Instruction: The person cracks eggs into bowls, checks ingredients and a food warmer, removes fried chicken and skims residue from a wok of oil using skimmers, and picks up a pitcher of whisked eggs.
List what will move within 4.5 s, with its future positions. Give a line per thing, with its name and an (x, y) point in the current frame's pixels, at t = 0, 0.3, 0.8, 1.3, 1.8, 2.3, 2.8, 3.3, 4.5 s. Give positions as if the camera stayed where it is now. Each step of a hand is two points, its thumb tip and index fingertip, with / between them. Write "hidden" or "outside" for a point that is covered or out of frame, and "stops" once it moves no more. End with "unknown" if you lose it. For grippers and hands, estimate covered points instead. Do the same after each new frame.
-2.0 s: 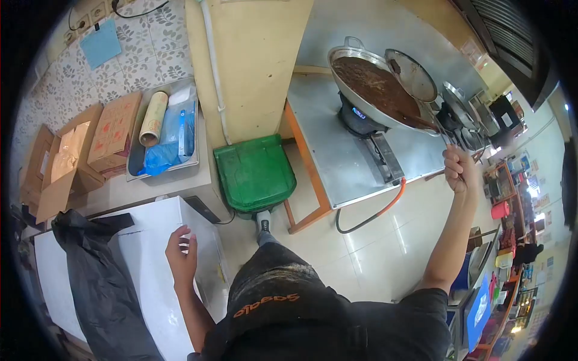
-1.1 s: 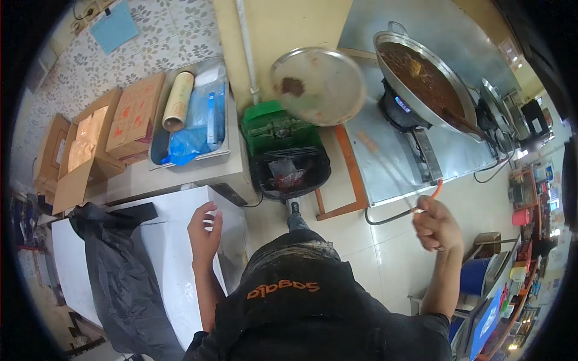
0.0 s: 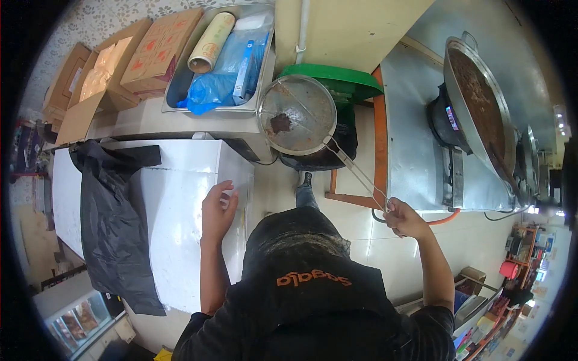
fine mesh strainer with wire handle: (299, 116) (306, 119) (314, 135) (314, 145) (317, 160) (321, 154) (406, 222) hidden (521, 138)
wire spider skimmer with wooden handle: (501, 167) (501, 167) (501, 167) (501, 167) (501, 167) (501, 167) (501, 167) (501, 167) (524, 134)
left hand: (235, 195)/(231, 184) (237, 194)/(232, 183) (241, 189)/(237, 179) (227, 218)/(221, 209) (219, 242)/(213, 234) (240, 265)/(237, 254) (330, 339)/(343, 330) (471, 330)/(476, 322) (554, 161)/(553, 157)
right hand: (386, 217)/(393, 212) (396, 217)/(404, 213) (390, 194)/(390, 190) (366, 206)/(366, 204) (361, 209)/(361, 208) (349, 229)/(350, 230) (411, 283)/(414, 280) (536, 268)/(535, 269) (521, 168)/(520, 167)

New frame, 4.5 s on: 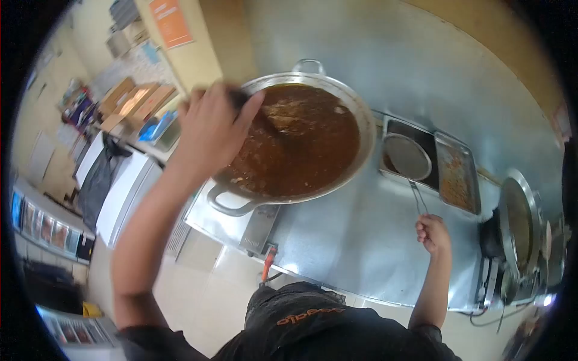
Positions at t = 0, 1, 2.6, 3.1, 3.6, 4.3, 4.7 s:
fine mesh strainer with wire handle: (407, 159) (425, 158) hidden (287, 146) (260, 120) (261, 107) (280, 105)
wire spider skimmer with wooden handle: (260, 117) (238, 108) hidden (175, 103) (164, 97) (153, 100) (148, 111)
fried chicken pieces: hidden hidden hidden (216, 95) (212, 83) (212, 73) (205, 84)
left hand: (256, 98)/(232, 94) (173, 47)/(177, 46) unknown
right hand: (420, 218)/(420, 218) (477, 190)/(461, 177) unknown

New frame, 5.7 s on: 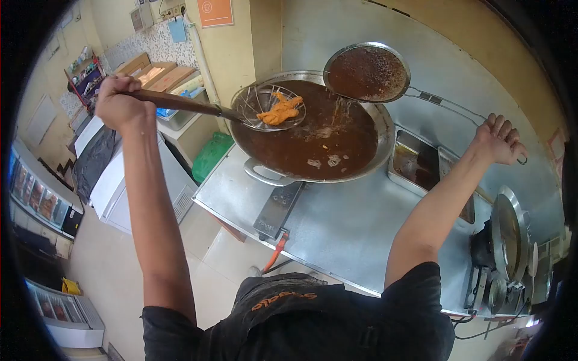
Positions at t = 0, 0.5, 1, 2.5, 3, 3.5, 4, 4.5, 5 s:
fine mesh strainer with wire handle: (368, 74) (371, 86) (374, 72) hidden hidden (422, 117) (394, 100) (459, 134) (448, 140)
wire spider skimmer with wooden handle: (215, 110) (233, 126) (226, 141) (241, 149) stops
fried chicken pieces: (280, 109) (305, 113) hidden hidden hidden hidden hidden hidden hidden
left hand: (123, 79)/(120, 83) (168, 102)/(162, 106) (174, 132)/(168, 137) unknown
right hand: (527, 143)/(506, 143) (521, 171)/(502, 169) (526, 181)/(507, 175) unknown

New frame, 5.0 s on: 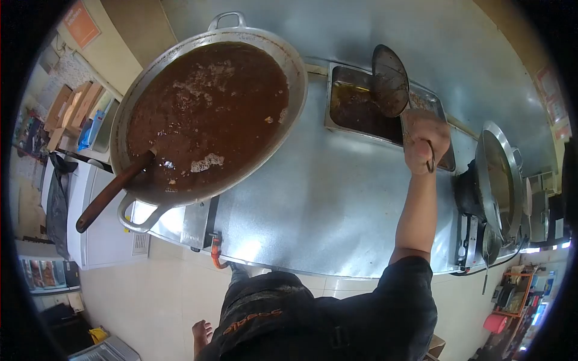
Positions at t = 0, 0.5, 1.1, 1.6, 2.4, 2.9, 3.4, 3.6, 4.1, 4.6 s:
fine mesh strainer with wire handle: (390, 82) (390, 85) (383, 97) (394, 81) outside outside outside (181, 12) (219, 86) (184, 126)
wire spider skimmer with wooden handle: (120, 185) (120, 185) (120, 185) (120, 185) (119, 167) (105, 139) (81, 138) (82, 134) (71, 135) (55, 154)
fried chicken pieces: hidden hidden hidden hidden hidden (157, 82) (135, 80) (144, 72) (135, 68) (110, 82)
left hand: (206, 322)/(206, 321) (202, 317)/(202, 315) (206, 320)/(207, 319) (141, 302)/(138, 302) (68, 184)/(74, 191) (30, 171)/(33, 182) unknown
right hand: (423, 147)/(420, 140) (435, 159)/(425, 145) (440, 168)/(430, 150) (492, 167)/(476, 161) unknown

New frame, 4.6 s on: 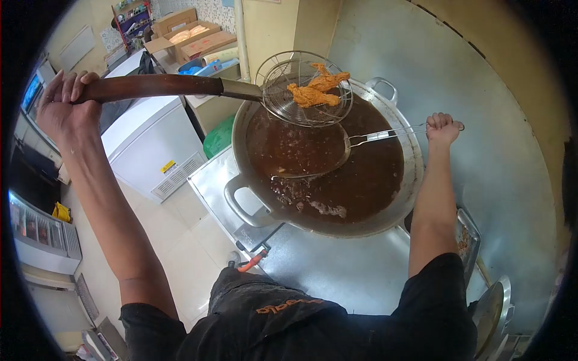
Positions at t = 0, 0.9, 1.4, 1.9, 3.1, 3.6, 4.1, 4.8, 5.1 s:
fine mesh strainer with wire handle: (310, 152) (330, 124) (392, 121) (420, 101) (427, 102) (414, 113) (397, 140) (489, 179) (456, 216)
wire spider skimmer with wooden handle: (215, 87) (195, 75) (211, 88) (240, 124) (220, 151) (219, 153) (236, 159) stops
fried chicken pieces: (318, 88) (301, 71) (298, 91) (313, 139) hidden hidden hidden hidden hidden
left hand: (65, 75)/(57, 94) (43, 82)/(43, 85) (76, 68)/(76, 72) (122, 83)/(119, 93) (140, 136)/(144, 152) (142, 144)/(150, 150) (121, 173)/(128, 160) (174, 280)/(177, 284) (182, 303)/(183, 303)
right hand: (460, 117)/(448, 125) (490, 164)/(479, 169) (528, 233)/(516, 232) (535, 273)/(526, 261) (528, 320)/(522, 301) (513, 330)/(505, 315) (500, 332)/(491, 319) unknown

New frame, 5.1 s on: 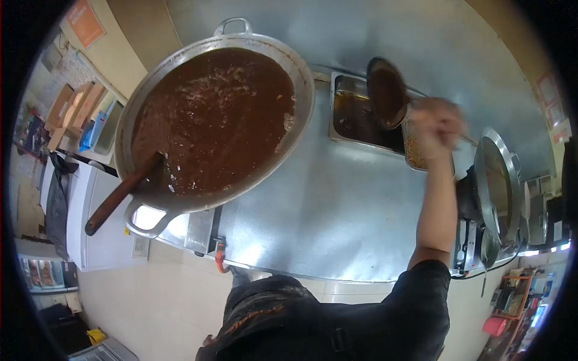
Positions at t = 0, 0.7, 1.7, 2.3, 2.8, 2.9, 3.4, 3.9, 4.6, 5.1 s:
fine mesh strainer with wire handle: (387, 93) (373, 104) (373, 131) (373, 131) hidden hidden hidden hidden hidden hidden
left hand: (208, 332)/(211, 332) (205, 325)/(204, 324) (191, 270)/(193, 271) (323, 311)/(321, 309) (395, 314)/(395, 312) (420, 320)/(417, 320) outside outside outside outside
right hand: (407, 108)/(417, 113) (346, 182)/(347, 181) (316, 342)/(325, 335) outside outside outside unknown

